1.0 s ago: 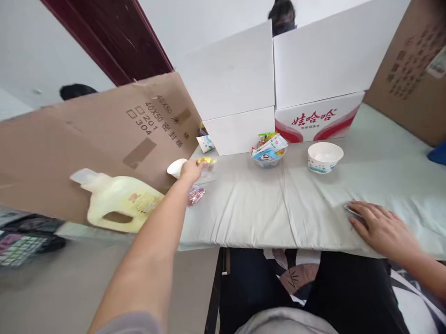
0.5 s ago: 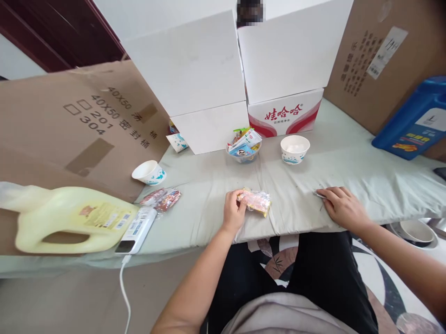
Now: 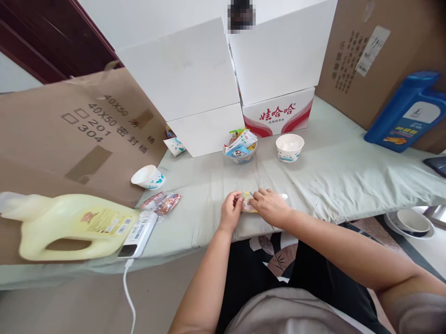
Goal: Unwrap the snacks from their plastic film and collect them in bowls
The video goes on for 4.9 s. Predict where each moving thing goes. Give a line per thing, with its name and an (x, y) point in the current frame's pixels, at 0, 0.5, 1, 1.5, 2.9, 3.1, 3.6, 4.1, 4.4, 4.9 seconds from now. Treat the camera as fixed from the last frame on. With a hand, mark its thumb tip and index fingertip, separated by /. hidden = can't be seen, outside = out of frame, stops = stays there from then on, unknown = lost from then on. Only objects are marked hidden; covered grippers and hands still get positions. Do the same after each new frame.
yellow snack sticks: (251, 201) (278, 197) (266, 201) (264, 202) (267, 203) (274, 207) (249, 211) (190, 146) (218, 126) (225, 134)
clear plastic film: (252, 200) (278, 196) (267, 199) (253, 200) (265, 223) (270, 223) (268, 221) (253, 218) stops
white utility knife: (273, 196) (306, 197) (318, 193) (333, 191) stops
left hand: (241, 197)/(242, 195) (264, 216)/(255, 194) (252, 204)/(254, 203) (230, 207)/(227, 209) (267, 214)/(261, 196) (265, 212)/(269, 200) (242, 216)/(248, 205) (201, 143)/(195, 142) (225, 127)/(216, 124) (231, 139)/(227, 133)
right hand: (258, 206)/(253, 204) (291, 201)/(281, 196) (307, 195)/(297, 190) (288, 192)/(284, 190) (281, 197)/(276, 190) (284, 200)/(276, 191) (281, 198)/(275, 192) stops

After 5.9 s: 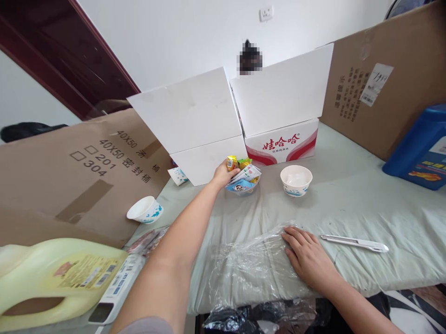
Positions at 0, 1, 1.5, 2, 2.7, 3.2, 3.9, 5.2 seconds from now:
clear plastic film: (254, 275) (268, 272) (267, 277) (265, 258) (260, 263) (256, 263) (260, 255) (255, 272)
left hand: (238, 169)/(234, 163) (255, 245)/(254, 234) (255, 266)/(253, 239) (244, 253)/(238, 222) (210, 315)/(217, 314) (215, 247)/(217, 248) (260, 266)/(260, 247) (207, 282)/(211, 279)
right hand: (289, 248)/(282, 236) (284, 250)/(282, 229) (279, 249)/(276, 238) (286, 238)/(291, 209) (321, 298)/(313, 295) (301, 242)/(297, 243) (295, 232)/(295, 223) (306, 272)/(304, 274)

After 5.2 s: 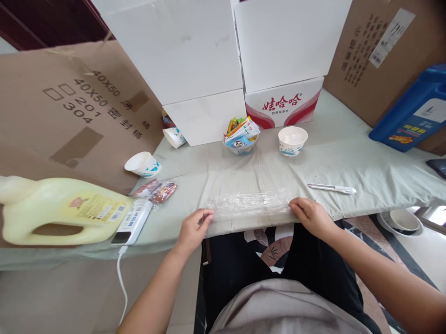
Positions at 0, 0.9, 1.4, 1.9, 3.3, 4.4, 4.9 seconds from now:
clear plastic film: (251, 206) (253, 202) (276, 226) (262, 200) (265, 199) (270, 186) hidden
left hand: (211, 215)/(213, 214) (253, 217)/(250, 198) (266, 224)/(269, 208) (267, 232)/(270, 212) (265, 207)/(267, 191) (258, 201)/(259, 192) (257, 198)/(259, 194)
right hand: (291, 205)/(289, 208) (270, 227)/(265, 203) (304, 252)/(294, 255) (256, 184)/(255, 182) (270, 214)/(261, 214) (275, 183)/(267, 184) (282, 153)/(285, 147)

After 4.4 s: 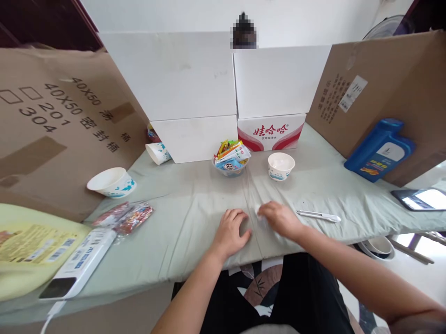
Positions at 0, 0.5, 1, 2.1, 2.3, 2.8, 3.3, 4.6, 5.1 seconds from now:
white paper bowl with teal print: (281, 166) (280, 164) (263, 162) (328, 155) (330, 157) (313, 126) (313, 126) (313, 126) hidden
clear bowl of snack packets: (231, 161) (231, 161) (230, 159) (300, 157) (300, 157) (300, 157) (301, 157) (311, 134) (311, 134)
left hand: (248, 230)/(249, 219) (246, 226)/(249, 222) (245, 225)/(248, 222) (244, 222)/(247, 221) (244, 222)/(247, 221) (244, 222)/(247, 221) (243, 222)/(246, 221) (243, 224)/(247, 223) (253, 242)/(250, 231)
right hand: (266, 210)/(257, 211) (272, 177)/(274, 171) (253, 170)/(244, 164) (329, 162)/(328, 156) (324, 166)/(327, 166) (318, 172)/(318, 166) (298, 169)/(297, 179) (298, 158)/(302, 155) (215, 192)/(215, 182)

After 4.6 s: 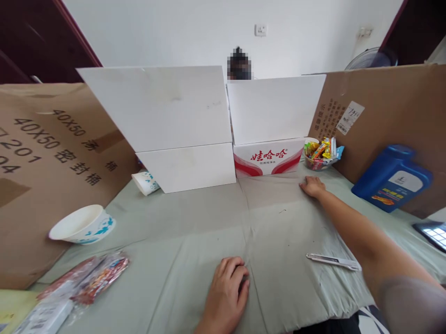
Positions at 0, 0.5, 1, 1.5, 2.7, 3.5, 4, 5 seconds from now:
white paper bowl with teal print: (146, 183) (146, 183) (145, 183) (195, 210) (194, 212) (194, 212) (194, 212) (252, 195)
pink plastic dish: hidden (137, 165) (137, 165) (137, 165) hidden (135, 201) (125, 194) (175, 233)
pile of film-wrapped snacks: hidden (132, 155) (132, 155) (132, 155) hidden (122, 187) (110, 184) (170, 215)
film-wrapped mint green snack packet: hidden hidden hidden hidden hidden (140, 191) (122, 186) (180, 226)
left hand: (244, 280)/(249, 279) (258, 311)/(253, 291) (152, 193)/(153, 189) (181, 223)/(189, 214) unknown
right hand: (302, 182)/(305, 179) (210, 231)/(210, 216) (206, 232)/(207, 216) (208, 232)/(209, 219) (208, 233)/(208, 220) (208, 230)/(209, 216) (207, 230)/(209, 216) (259, 201)/(258, 201)

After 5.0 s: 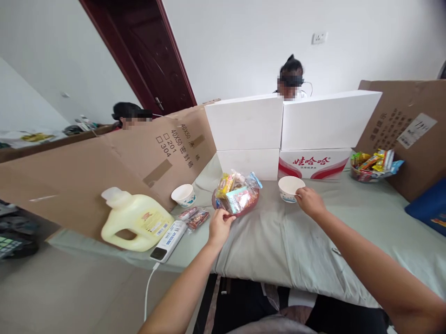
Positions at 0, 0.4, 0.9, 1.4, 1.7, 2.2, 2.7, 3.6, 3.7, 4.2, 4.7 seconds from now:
white utility knife: hidden hidden (374, 270) (374, 270) hidden hidden hidden hidden hidden hidden (369, 257)
pink plastic dish: (237, 203) (244, 212) (248, 213) (247, 214) (241, 216) (229, 203) (230, 195) (262, 187) (265, 189) (282, 189) (284, 188)
pile of film-wrapped snacks: (236, 191) (243, 200) (246, 201) (244, 204) (237, 204) (211, 202) (211, 215) (222, 213) stops
film-wrapped mint green snack packet: (240, 199) (250, 210) (251, 211) (254, 213) (250, 211) (226, 204) (228, 217) (235, 221) (234, 220) (234, 221) (258, 228)
left hand: (232, 217)/(229, 217) (242, 229)/(237, 224) (236, 194)/(230, 198) (241, 198)/(233, 193) (233, 200)/(229, 190) (205, 204)/(197, 199) (220, 200)/(210, 188) (246, 207)/(236, 198) (245, 207)/(235, 198) (244, 207)/(235, 196) (261, 222)/(263, 216)
right hand: (296, 196)/(295, 196) (293, 205)/(292, 199) (262, 209)/(261, 209) (263, 216)/(259, 207) (256, 210)/(255, 197) (227, 194)/(233, 176) (226, 190)/(230, 173) (274, 184)/(273, 185) (281, 189)/(278, 189) (303, 189)/(304, 185) (341, 246)/(335, 237)

